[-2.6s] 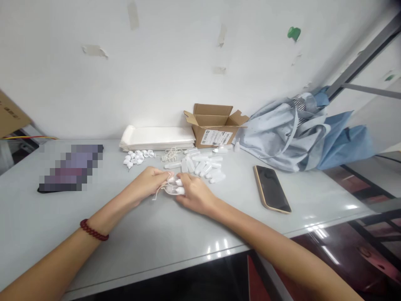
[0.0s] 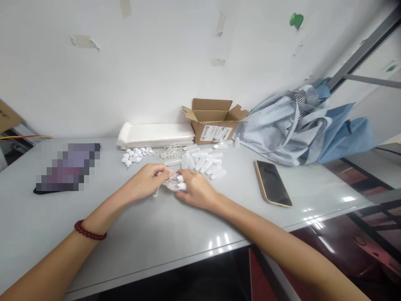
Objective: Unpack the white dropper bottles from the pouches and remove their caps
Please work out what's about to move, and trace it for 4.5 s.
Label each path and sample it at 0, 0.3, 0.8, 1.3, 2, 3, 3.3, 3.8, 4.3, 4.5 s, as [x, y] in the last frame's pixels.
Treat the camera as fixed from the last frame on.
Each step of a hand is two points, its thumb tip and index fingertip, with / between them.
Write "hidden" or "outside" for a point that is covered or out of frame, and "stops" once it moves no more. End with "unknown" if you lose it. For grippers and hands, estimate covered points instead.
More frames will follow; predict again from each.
bunch of translucent dropper bottles: [179, 181] [180, 180] [181, 182] [179, 184] [182, 179] [182, 179] [182, 180] [181, 178] [183, 177] [183, 172]
handful of white bottle caps: [152, 167] [151, 166] [160, 176] [161, 178] [163, 178] [162, 177] [161, 180] [159, 186] [154, 179] [153, 177]
left hand: [174, 175]/[166, 182] [159, 157]/[157, 164] [180, 180]/[180, 178] [176, 181]/[176, 184] [177, 178]/[174, 185] [182, 178]/[175, 185] [181, 174]/[165, 189] [178, 170]/[168, 184] [177, 171]/[169, 182] [168, 163]/[165, 171]
right hand: [178, 192]/[176, 175] [179, 191]/[177, 174] [181, 190]/[180, 176] [182, 189]/[175, 175] [180, 188]/[184, 176] [180, 188]/[183, 175] [178, 188]/[183, 175] [179, 187]/[182, 173] [182, 184]/[185, 170] [183, 182]/[186, 169]

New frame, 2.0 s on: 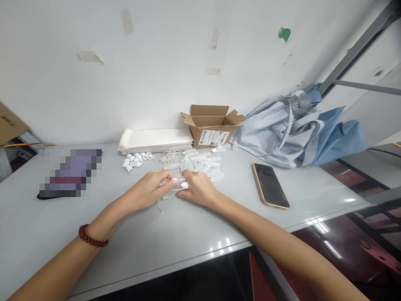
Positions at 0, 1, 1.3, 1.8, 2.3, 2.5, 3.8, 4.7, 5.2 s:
handful of white bottle caps: [163, 182] [162, 181] [161, 184] [159, 190] [154, 183] [153, 181] [165, 182] [165, 195] [165, 182]
left hand: [176, 182]/[173, 189] [181, 182]/[174, 189] [180, 178]/[165, 192] [177, 174]/[167, 188] [176, 175]/[169, 186] [167, 167]/[164, 175] [184, 183]/[176, 191] [181, 180]/[180, 193] [182, 186]/[179, 185]
right hand: [179, 192]/[183, 180] [179, 191]/[183, 179] [177, 192]/[182, 179] [179, 191]/[181, 177] [181, 188]/[184, 174] [182, 185]/[185, 173] [184, 182]/[186, 176] [186, 181]/[187, 174] [183, 183]/[185, 175]

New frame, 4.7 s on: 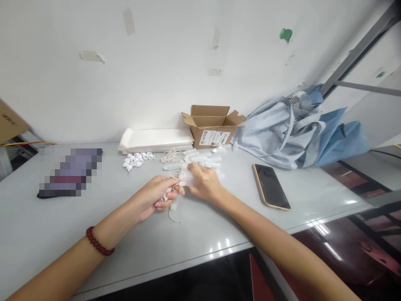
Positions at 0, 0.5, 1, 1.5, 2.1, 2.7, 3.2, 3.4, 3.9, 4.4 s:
bunch of translucent dropper bottles: [187, 177] [187, 178] [187, 179] [187, 178] [186, 180] [188, 175] [189, 173] [189, 172] [189, 172] [189, 168]
handful of white bottle caps: [166, 195] [166, 182] [164, 183] [164, 184] [165, 182] [158, 182] [115, 151] [116, 154] [118, 160] [121, 169]
left hand: [181, 180]/[180, 193] [183, 186]/[179, 185] [178, 183]/[179, 184] [184, 182]/[174, 192] [184, 182]/[177, 189] [172, 170]/[169, 180] [126, 145]/[127, 147] [143, 151]/[142, 154] [147, 155]/[148, 157] [171, 162]/[176, 168]

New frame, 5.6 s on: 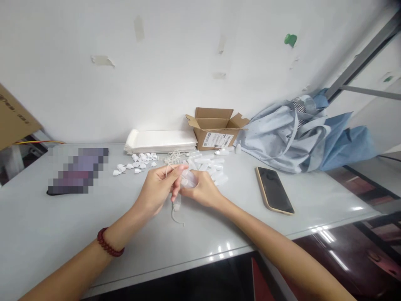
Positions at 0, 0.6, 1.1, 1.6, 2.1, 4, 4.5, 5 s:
bunch of translucent dropper bottles: [189, 179] [197, 174] [182, 204] [193, 185] [198, 177] hidden hidden hidden
translucent dropper bottle with string: [177, 203] [177, 203] [169, 215] [181, 189] [188, 183] hidden hidden hidden
bunch of white-capped dropper bottles: hidden hidden hidden hidden hidden [236, 144] [238, 143] [225, 152]
left hand: [186, 168]/[186, 174] [156, 160]/[151, 167] [178, 179]/[177, 184] [173, 177]/[172, 184] [176, 181]/[170, 189] [219, 203]/[230, 184] [224, 198]/[232, 191] [223, 198]/[233, 196]
right hand: [181, 191]/[185, 187] [190, 184]/[193, 180] [184, 218]/[172, 210] [192, 194]/[187, 187] [197, 190]/[196, 182] [238, 147]/[238, 144] [240, 148]/[238, 144] [223, 154]/[221, 149]

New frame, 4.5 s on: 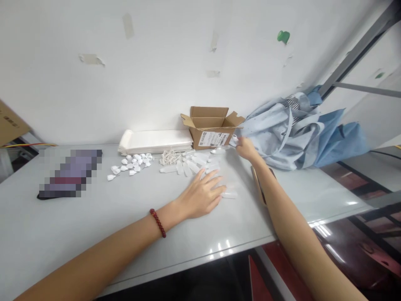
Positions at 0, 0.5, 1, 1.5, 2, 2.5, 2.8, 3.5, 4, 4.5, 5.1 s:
bunch of white-capped dropper bottles: [234, 141] [221, 150] [220, 150] [192, 164] [182, 175] [184, 180] [181, 186] [184, 181] [181, 188] [181, 192] [187, 173]
left hand: [220, 197]/[228, 190] [219, 197]/[229, 195] [214, 194]/[219, 193] [186, 173]/[183, 178] [180, 183]/[174, 182] [177, 178]/[176, 173] [176, 179]/[176, 181] [174, 178]/[171, 183] [178, 182]/[177, 184] [182, 182]/[182, 189] [176, 177]/[178, 177]
right hand: [236, 146]/[235, 142] [220, 152]/[218, 148] [222, 154]/[218, 152] [184, 167]/[183, 165] [176, 179]/[173, 173] [175, 193]/[171, 179] [177, 198]/[167, 176] [182, 196]/[172, 193] [180, 203]/[171, 203] [178, 209]/[172, 207] [183, 189]/[178, 183]

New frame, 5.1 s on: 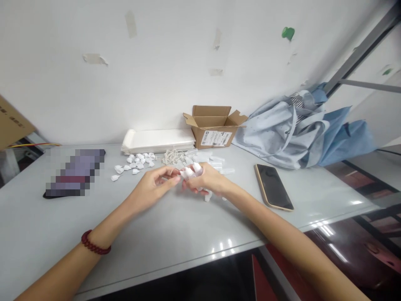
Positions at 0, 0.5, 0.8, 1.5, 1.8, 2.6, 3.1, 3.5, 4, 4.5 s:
bunch of white-capped dropper bottles: [190, 172] [188, 178] [187, 180] [185, 184] [185, 185] [187, 175] [187, 179] [188, 177] [186, 179] [185, 180]
left hand: [180, 176]/[181, 176] [182, 184]/[178, 196] [181, 183]/[176, 196] [180, 181]/[180, 193] [182, 180]/[179, 196] [176, 177]/[177, 179] [182, 183]/[177, 192] [181, 181]/[177, 189] [182, 181]/[174, 194] [182, 184]/[173, 198]
right hand: [186, 188]/[181, 183] [186, 196]/[178, 167] [187, 195]/[178, 166] [183, 196]/[175, 168] [183, 197]/[175, 169] [186, 186]/[184, 161] [185, 192]/[183, 171] [185, 189]/[185, 168] [186, 191]/[183, 172] [186, 189]/[183, 170]

